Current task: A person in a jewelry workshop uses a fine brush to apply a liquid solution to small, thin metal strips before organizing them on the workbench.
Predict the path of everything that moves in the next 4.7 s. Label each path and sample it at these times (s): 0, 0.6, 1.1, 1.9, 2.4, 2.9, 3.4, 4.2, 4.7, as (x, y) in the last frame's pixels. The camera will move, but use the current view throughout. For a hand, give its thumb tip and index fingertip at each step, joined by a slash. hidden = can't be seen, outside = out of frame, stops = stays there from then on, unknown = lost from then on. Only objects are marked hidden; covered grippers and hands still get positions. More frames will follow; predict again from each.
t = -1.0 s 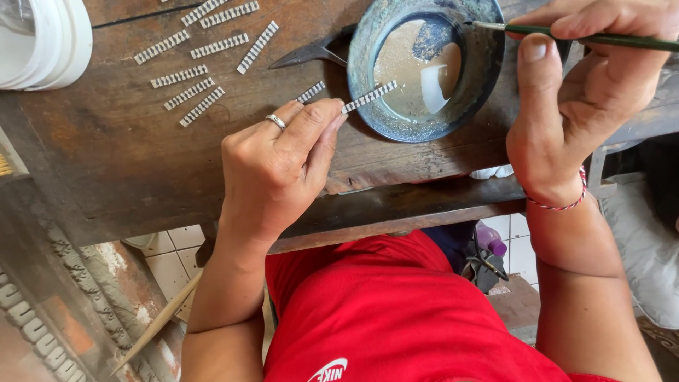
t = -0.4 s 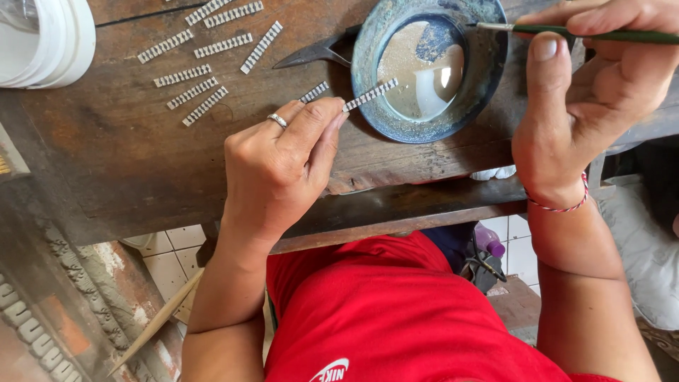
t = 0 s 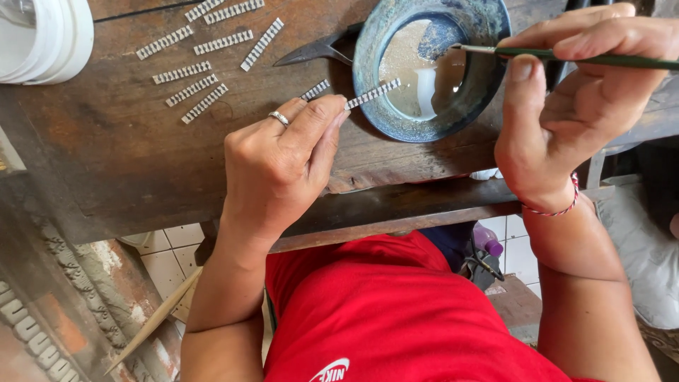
fine green-handled brush: (584, 57) (584, 40) (572, 41) (574, 46) (570, 46) (571, 49) (570, 53) (577, 65) (563, 73)
right hand: (536, 48)/(576, 61) (553, 40)/(587, 29) (535, 42)/(598, 10) (531, 47)/(573, 44) (529, 47)/(570, 42) (521, 48)/(568, 42) (522, 48)/(575, 45) (517, 49)/(555, 57) (500, 46)/(529, 56)

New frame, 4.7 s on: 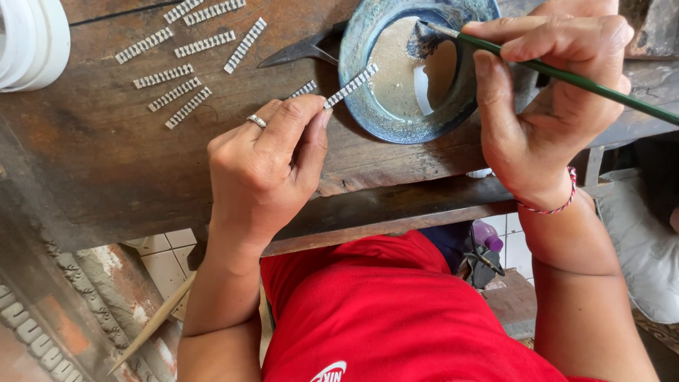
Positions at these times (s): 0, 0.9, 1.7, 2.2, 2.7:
fine green-handled brush: (556, 72) (554, 72) (552, 73) (569, 39) (543, 137)
right hand: (490, 44)/(520, 55) (486, 43)/(513, 57) (486, 46)/(513, 60) (519, 35)/(578, 22) (469, 107)/(485, 113)

